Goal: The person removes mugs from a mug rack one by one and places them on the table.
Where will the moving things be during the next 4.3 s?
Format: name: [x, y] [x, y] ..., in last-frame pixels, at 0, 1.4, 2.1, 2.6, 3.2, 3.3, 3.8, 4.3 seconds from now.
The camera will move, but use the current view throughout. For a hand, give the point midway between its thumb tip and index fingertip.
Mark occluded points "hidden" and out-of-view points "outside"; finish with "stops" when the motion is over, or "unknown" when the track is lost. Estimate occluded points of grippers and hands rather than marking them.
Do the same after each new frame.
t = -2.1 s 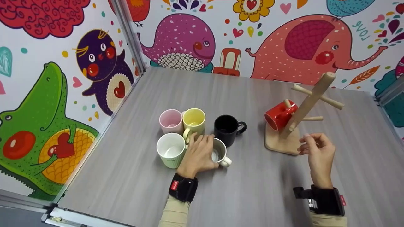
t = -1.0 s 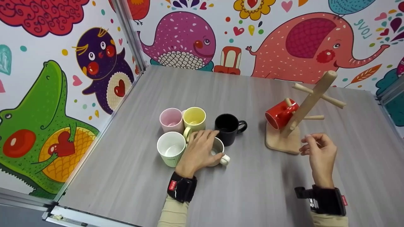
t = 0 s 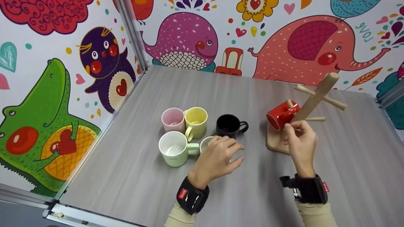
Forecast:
red mug with white interior: [282, 115] [283, 110] [284, 104] [285, 101] [269, 100] [267, 102] [266, 117] [303, 133]
right hand: [288, 129] [283, 112] [283, 110] [282, 107] [275, 111] [276, 114] [287, 133] [328, 156]

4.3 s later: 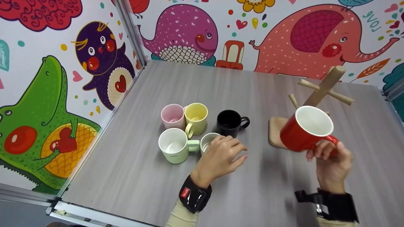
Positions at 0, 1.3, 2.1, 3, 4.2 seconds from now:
red mug with white interior: [306, 129] [350, 148] [346, 147] [308, 144] [269, 147]
left hand: [245, 156] [244, 153] [246, 148] [250, 145] [265, 150]
right hand: [332, 153] [375, 171] [373, 171] [338, 164] [294, 164]

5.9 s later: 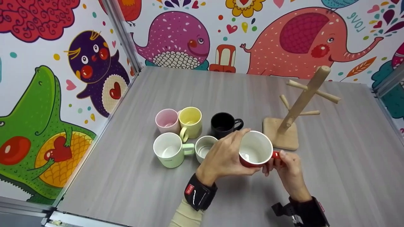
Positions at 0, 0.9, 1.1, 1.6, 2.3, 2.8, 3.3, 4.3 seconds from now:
red mug with white interior: [256, 150] [249, 149] [248, 148] [249, 148] [246, 149] [242, 149] stops
left hand: [255, 153] [248, 150] [247, 150] [247, 151] [243, 152] [240, 152] stops
right hand: [278, 163] [308, 148] [312, 148] [316, 150] [317, 150] [318, 152] [315, 153] [311, 154]

